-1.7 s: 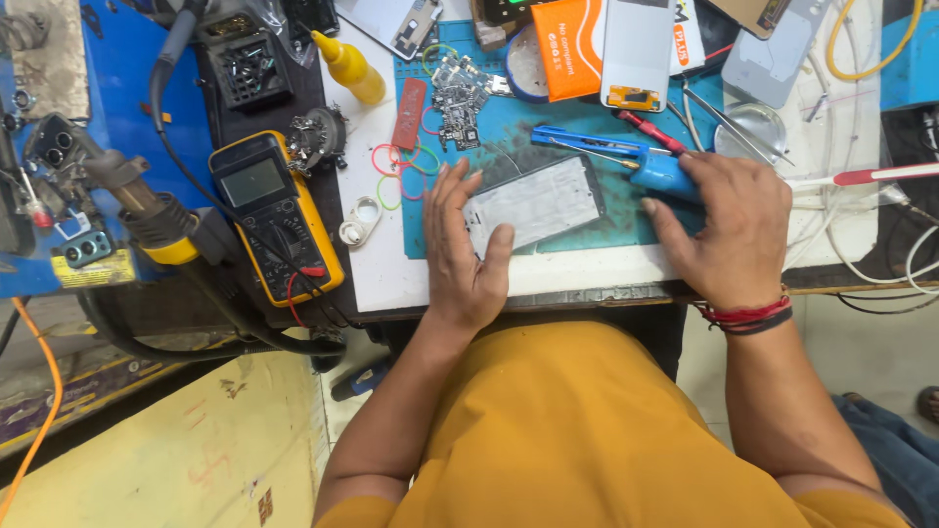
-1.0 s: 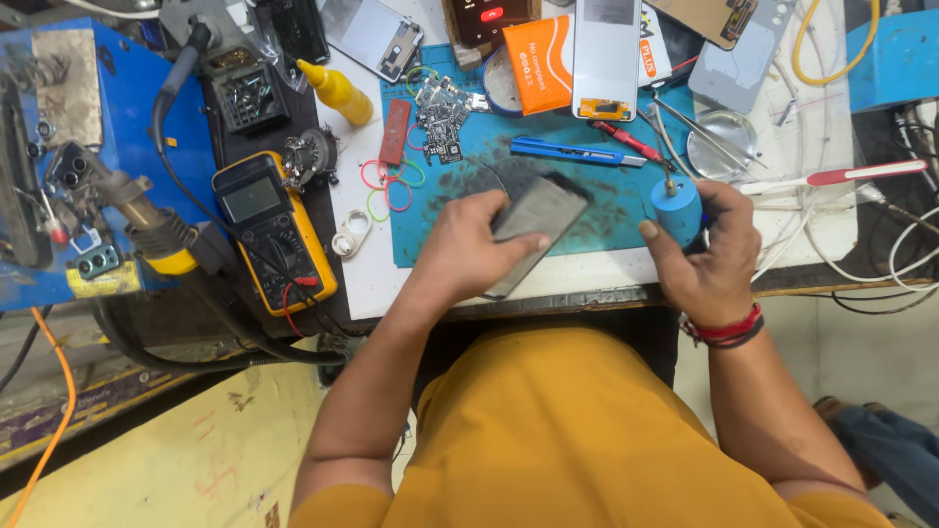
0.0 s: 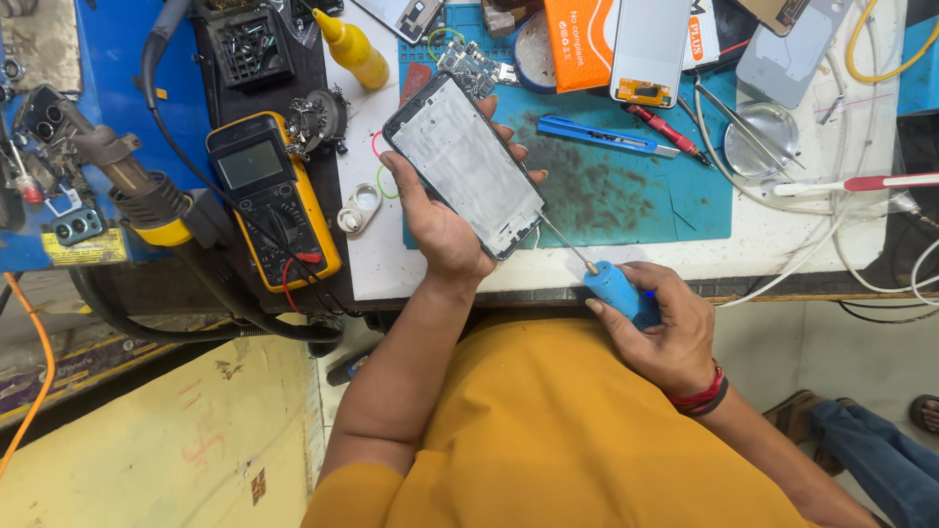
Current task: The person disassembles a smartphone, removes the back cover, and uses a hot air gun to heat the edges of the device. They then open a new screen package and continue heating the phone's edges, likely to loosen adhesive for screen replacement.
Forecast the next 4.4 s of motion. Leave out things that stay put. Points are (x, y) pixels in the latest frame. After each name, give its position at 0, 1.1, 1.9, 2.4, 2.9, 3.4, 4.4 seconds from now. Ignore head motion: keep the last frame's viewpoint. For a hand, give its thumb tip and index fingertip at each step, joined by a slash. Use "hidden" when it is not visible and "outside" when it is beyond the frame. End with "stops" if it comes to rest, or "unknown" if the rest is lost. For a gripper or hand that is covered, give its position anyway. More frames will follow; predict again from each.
blue rotary glue remover tool: (618, 293) (610, 300) (604, 305) (601, 303) (598, 306) (596, 304) (587, 299)
left hand: (379, 157)/(487, 103) (384, 161)/(486, 106) (385, 166)/(470, 99) (382, 172)/(460, 99) (377, 180)/(444, 97) (372, 198)/(432, 104) (416, 222)/(444, 124)
right hand: (594, 304)/(629, 274) (587, 312)/(617, 281) (582, 320)/(611, 284) (581, 320)/(604, 285) (579, 323)/(601, 287) (578, 324)/(599, 288) (567, 319)/(586, 283)

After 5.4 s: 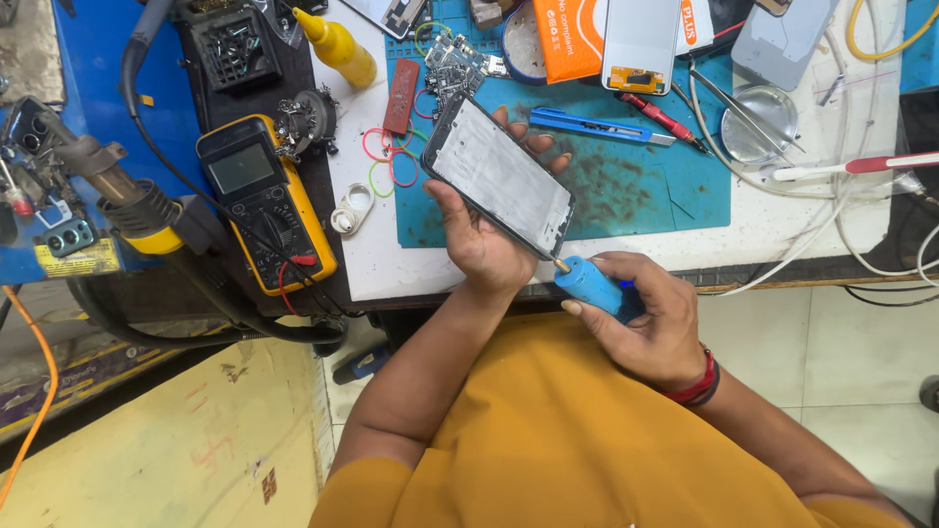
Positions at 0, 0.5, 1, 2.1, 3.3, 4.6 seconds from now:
black phone frame with grey plate: (497, 175) (485, 174) (472, 167) (458, 173) (453, 174) (468, 170)
blue rotary glue remover tool: (593, 287) (596, 298) (613, 299) (608, 306) (606, 301) (627, 278)
left hand: (420, 187)/(497, 118) (406, 183)/(482, 113) (387, 178)/(466, 103) (377, 198)/(444, 113) (376, 204)/(437, 115) (382, 176)/(470, 108)
right hand: (573, 305)/(598, 265) (577, 315)/(601, 277) (592, 314)/(619, 277) (586, 320)/(614, 284) (585, 318)/(610, 283) (605, 289)/(637, 257)

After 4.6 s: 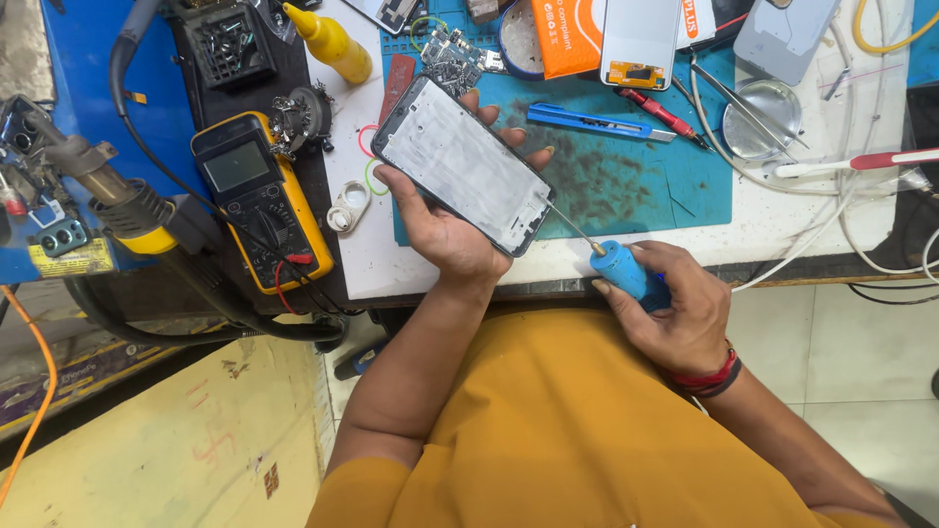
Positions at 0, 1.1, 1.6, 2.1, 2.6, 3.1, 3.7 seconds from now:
black phone frame with grey plate: (462, 166) (463, 167) (548, 199) (555, 189) (540, 189) stops
blue rotary glue remover tool: (625, 274) (605, 304) (655, 263) (650, 242) (498, 260) (511, 264) (520, 270)
blue utility knife: (597, 123) (597, 123) (597, 123) (597, 123) (591, 123) (652, 123) (722, 150)
left hand: (374, 173)/(463, 102) (381, 171)/(465, 103) (569, 192)/(567, 170) (573, 181)/(568, 135) (514, 244)/(495, 188) (528, 251)/(520, 206) (540, 260)/(532, 212)
right hand: (602, 285)/(635, 253) (591, 320)/(614, 280) (635, 279)/(672, 243) (635, 253)/(660, 211) (634, 155)/(637, 123) (712, 139)/(717, 147) (720, 132)/(734, 126)

